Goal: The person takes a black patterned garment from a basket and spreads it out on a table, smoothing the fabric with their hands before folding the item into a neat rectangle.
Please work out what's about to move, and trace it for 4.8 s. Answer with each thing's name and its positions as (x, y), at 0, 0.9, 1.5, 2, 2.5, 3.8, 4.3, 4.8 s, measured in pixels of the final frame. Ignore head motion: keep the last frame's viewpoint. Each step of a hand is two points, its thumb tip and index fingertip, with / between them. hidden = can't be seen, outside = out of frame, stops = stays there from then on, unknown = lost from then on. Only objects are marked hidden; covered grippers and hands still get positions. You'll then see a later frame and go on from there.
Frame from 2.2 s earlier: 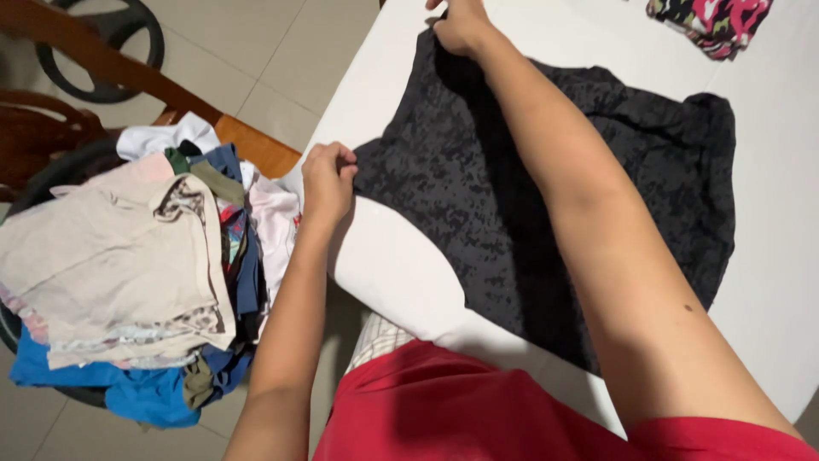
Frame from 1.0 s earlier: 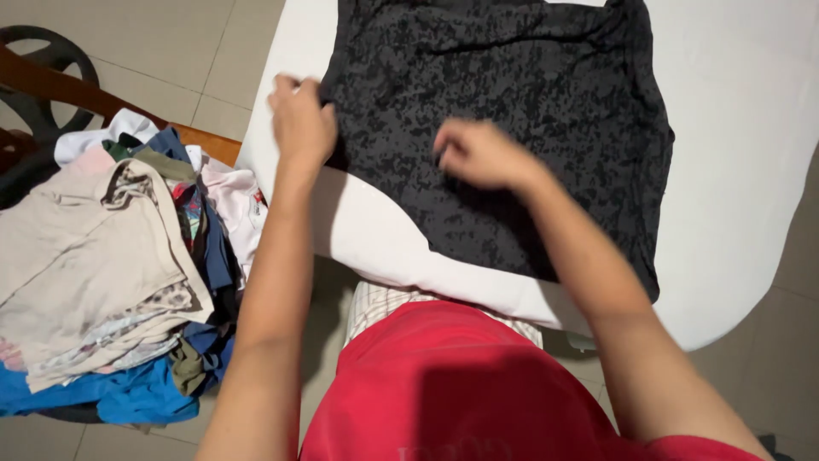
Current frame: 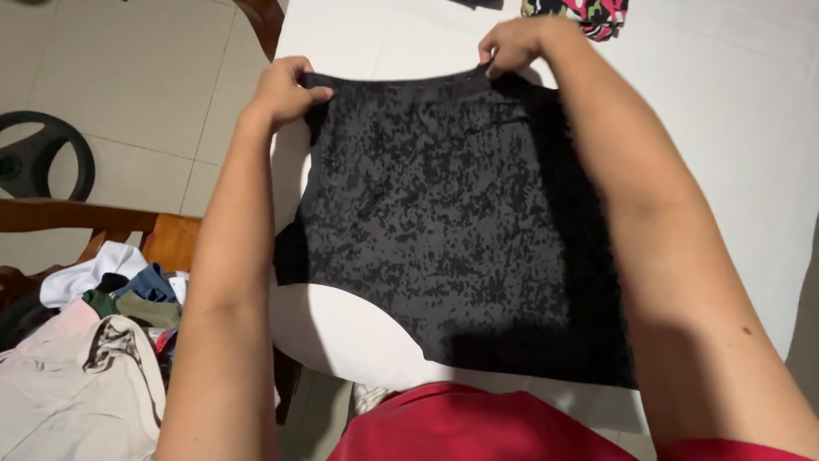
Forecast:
black patterned sleeveless shirt: (458, 218) (485, 228) (483, 217) (480, 230) (479, 221) (484, 214) (492, 219) (476, 227)
left hand: (325, 96)/(308, 89) (490, 80)/(506, 62) (494, 67)/(497, 62) (503, 90)/(509, 81) (496, 95)/(503, 86) (474, 41)/(477, 42) (483, 50)/(472, 29) (463, 57)/(458, 53)
right hand: (492, 80)/(490, 65) (593, 101)/(593, 86) (687, 113)/(694, 95) (599, 111)/(602, 93) (653, 104)/(634, 112) (728, 119)/(700, 115) (717, 90)/(709, 89) (699, 97)/(696, 102)

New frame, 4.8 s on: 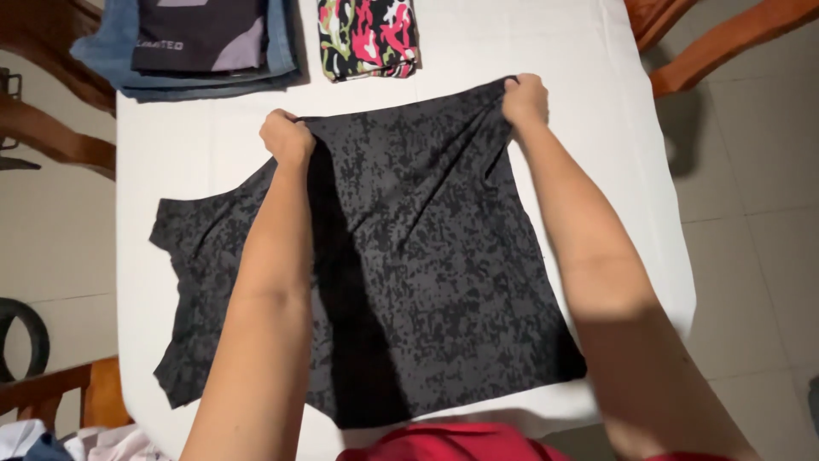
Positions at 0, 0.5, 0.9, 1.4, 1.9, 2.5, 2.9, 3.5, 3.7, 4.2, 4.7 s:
black patterned sleeveless shirt: (374, 266) (378, 260) (410, 265) (410, 263) (406, 267) (419, 260) (400, 259) (371, 253) (368, 256) (371, 262) (370, 245)
left hand: (299, 125)/(293, 124) (392, 101)/(395, 83) (471, 104)/(479, 87) (494, 92)/(508, 78) (485, 72)/(488, 68) (492, 60)/(496, 58) (478, 76)/(487, 53) (316, 116)/(309, 110) (299, 114)/(292, 116) (307, 107)/(301, 108) (393, 138)/(392, 123)
right hand: (508, 80)/(512, 85) (500, 89)/(513, 71) (517, 159)/(522, 139) (505, 222)/(521, 195) (541, 236)/(541, 238) (579, 252)/(588, 243) (564, 228)/(574, 217) (503, 72)/(520, 71) (523, 70)/(523, 78) (508, 75)/(519, 74) (513, 126)/(543, 102)

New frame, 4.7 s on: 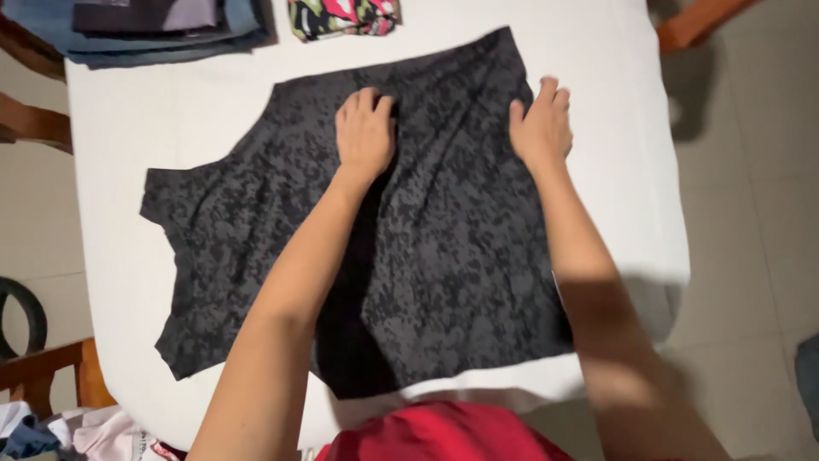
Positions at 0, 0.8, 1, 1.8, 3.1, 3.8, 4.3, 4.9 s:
black patterned sleeveless shirt: (369, 230) (389, 228) (384, 225) (396, 259) (414, 260) (393, 244) (393, 244) (399, 253)
left hand: (391, 120)/(390, 103) (429, 154)/(430, 118) (477, 281)/(479, 264) (541, 389)/(543, 379) (558, 306)/(562, 289) (528, 240)/(510, 194) (527, 224)/(518, 182) (523, 217)/(530, 194)
right hand: (515, 106)/(546, 81) (567, 212)/(590, 195) (562, 260)/(578, 248) (599, 297)/(592, 301) (587, 247)/(597, 229) (506, 191)/(498, 168) (507, 123)/(505, 100) (509, 108)/(504, 77)

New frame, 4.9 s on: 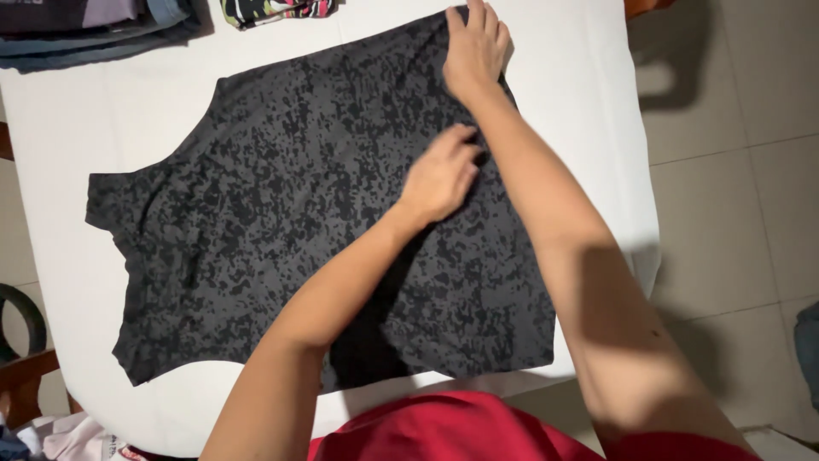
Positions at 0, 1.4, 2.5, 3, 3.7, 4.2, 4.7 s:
black patterned sleeveless shirt: (339, 215) (350, 236) (350, 236) (350, 236) (365, 243) (367, 232) (344, 231)
left hand: (470, 168)/(477, 143) (319, 128)/(266, 104) (427, 273)/(405, 234) (442, 350)/(440, 311) (419, 353)/(412, 347) (449, 364)/(435, 304) (370, 368)/(366, 361)
right hand: (459, 45)/(450, 8) (447, 100)/(466, 56) (464, 245)/(476, 206) (554, 289)/(593, 264) (572, 295)/(576, 272) (471, 300)/(491, 253) (413, 338)/(411, 319)

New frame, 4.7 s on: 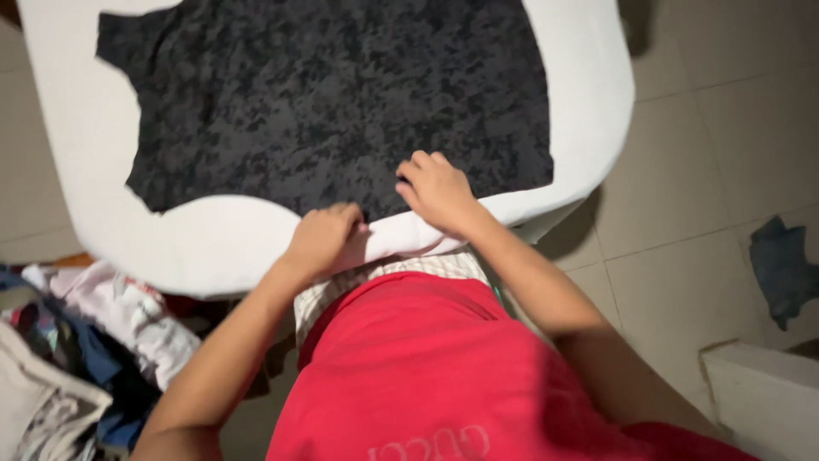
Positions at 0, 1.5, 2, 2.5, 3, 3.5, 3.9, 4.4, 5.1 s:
black patterned sleeveless shirt: (339, 79) (335, 94) (329, 107) (274, 55) (274, 55) (272, 62) (306, 76) (307, 55) (307, 27)
left hand: (358, 228)/(354, 222) (130, 71)/(120, 53) (132, 58)/(130, 43) (201, 80)/(171, 49) (234, 116)/(205, 81) (286, 224)/(291, 210) (289, 225)/(293, 206) (257, 157)/(263, 141) (275, 72)/(267, 87)
right hand: (401, 195)/(399, 178) (263, 5)/(259, 2) outside (232, 50)/(216, 41) (321, 102)/(319, 95) (416, 206)/(404, 186) (460, 185)/(442, 177) (509, 129)/(494, 107) (496, 64)/(490, 34)

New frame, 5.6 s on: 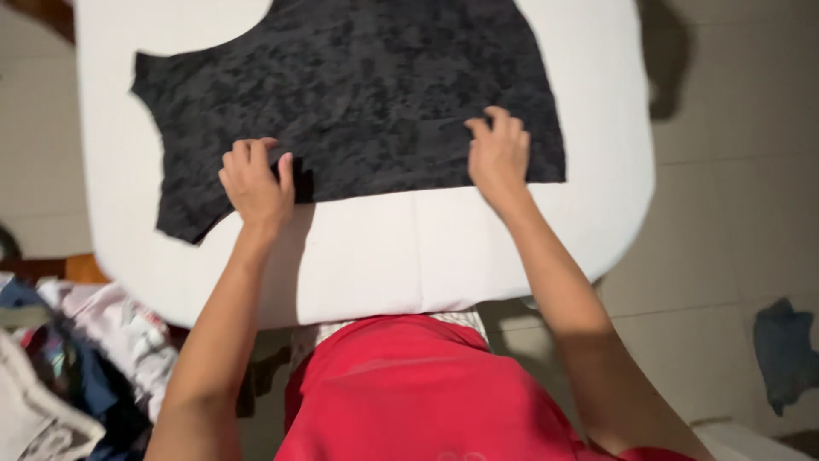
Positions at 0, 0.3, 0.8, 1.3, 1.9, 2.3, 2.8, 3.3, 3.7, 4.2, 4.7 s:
black patterned sleeveless shirt: (352, 102) (350, 97) (341, 93) (346, 97) (355, 108) (353, 104) (353, 102) (353, 102) (357, 93) (348, 84) (345, 89)
left hand: (288, 158)/(275, 143) (187, 216)/(192, 195) (176, 204)/(172, 198) (172, 184)/(152, 166) (328, 151)/(320, 130) (329, 118)/(321, 92) (382, 136)/(383, 122) (334, 185)/(313, 158) (298, 193)/(274, 182) (290, 168)/(273, 153) (297, 182)/(237, 186)
right hand: (475, 144)/(471, 122) (362, 147)/(353, 138) (332, 127)/(334, 117) (317, 151)/(305, 129) (501, 116)/(497, 107) (531, 126)/(538, 118) (459, 126)/(449, 112) (497, 156)/(516, 131) (476, 168)/(475, 165) (471, 137)/(469, 124) (466, 167)/(520, 154)

